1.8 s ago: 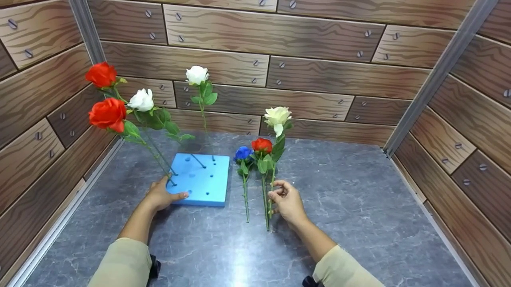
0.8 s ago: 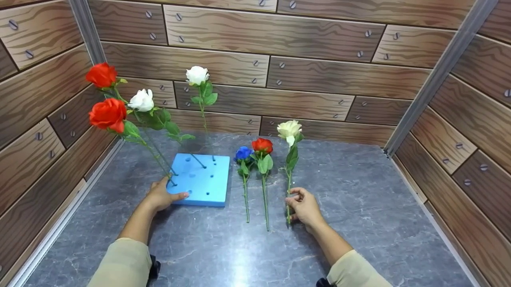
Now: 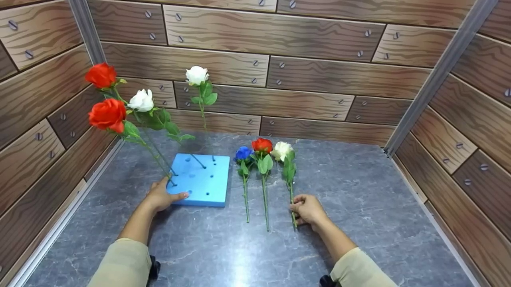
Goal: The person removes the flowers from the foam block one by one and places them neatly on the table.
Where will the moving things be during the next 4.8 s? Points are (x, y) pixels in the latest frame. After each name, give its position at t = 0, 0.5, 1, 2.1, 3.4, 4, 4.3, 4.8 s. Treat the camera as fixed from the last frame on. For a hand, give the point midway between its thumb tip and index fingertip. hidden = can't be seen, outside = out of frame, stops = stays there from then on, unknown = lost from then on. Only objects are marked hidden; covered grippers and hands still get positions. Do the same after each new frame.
right hand: (296, 208) (296, 208) (295, 208) (296, 200) (261, 181) (242, 176) (236, 174) (225, 173)

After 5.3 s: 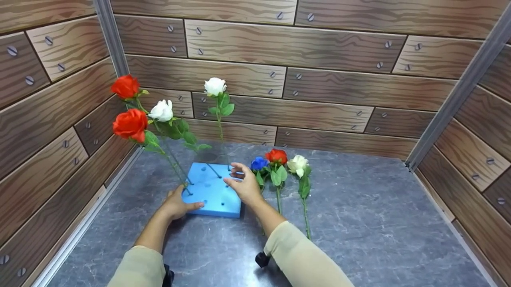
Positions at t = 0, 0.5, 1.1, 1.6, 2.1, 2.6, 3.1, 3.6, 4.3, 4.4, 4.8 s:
white rose with leafy stem: (189, 143) (189, 143) (189, 143) (189, 143) (189, 143) (191, 143) (197, 138) (212, 134) (230, 128) (231, 129) (239, 131)
right hand: (236, 174) (228, 169) (224, 173) (223, 175) (222, 174) (223, 174) (225, 172) (228, 170) (234, 167) stops

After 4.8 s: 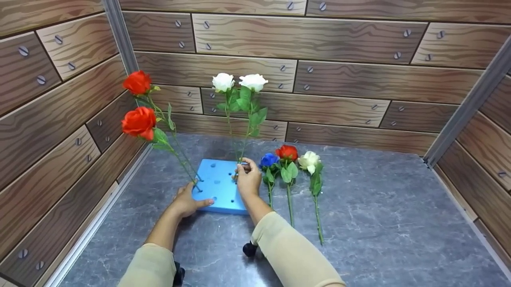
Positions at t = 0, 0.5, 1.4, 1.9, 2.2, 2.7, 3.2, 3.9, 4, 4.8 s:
white rose with leafy stem: (248, 128) (257, 131) (264, 146) (267, 153) (270, 157) (276, 161) (285, 165) (297, 170) (299, 171) (322, 179)
right hand: (247, 165) (252, 168) (261, 184) (266, 191) (270, 194) (278, 199) (287, 205) (302, 212) (305, 212) (329, 219)

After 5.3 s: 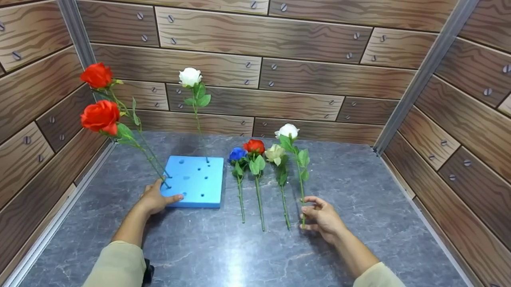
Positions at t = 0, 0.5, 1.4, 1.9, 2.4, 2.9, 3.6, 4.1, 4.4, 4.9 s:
white rose with leafy stem: (299, 171) (306, 179) (305, 186) stops
right hand: (307, 207) (312, 210) (315, 215) (315, 217) (315, 217) (309, 205) (283, 191) (268, 180) (257, 173) (243, 165)

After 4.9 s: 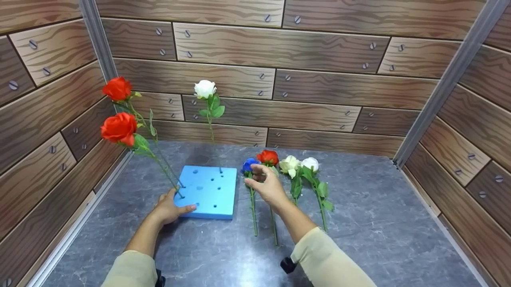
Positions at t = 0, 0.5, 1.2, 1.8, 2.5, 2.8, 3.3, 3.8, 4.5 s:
white rose: (211, 127) (211, 127) (211, 127) (211, 127) (209, 128) (209, 129) (204, 141) (210, 144) (219, 142)
right hand: (255, 176) (247, 171) (235, 165) (232, 162) (226, 166) stops

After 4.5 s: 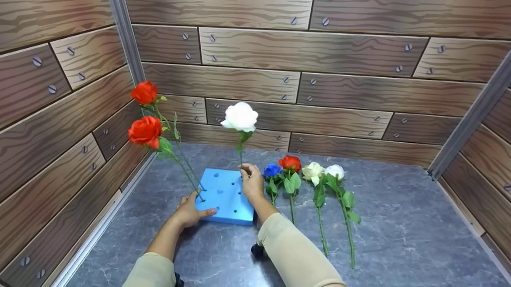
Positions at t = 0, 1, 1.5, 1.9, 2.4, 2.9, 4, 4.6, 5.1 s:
white rose: (241, 147) (262, 135) (272, 140) (276, 145) (285, 152) (288, 159) (305, 170) (314, 175) (319, 181)
right hand: (248, 172) (258, 172) (266, 179) (271, 186) (279, 192) (286, 199) (305, 210) (315, 214) (322, 219)

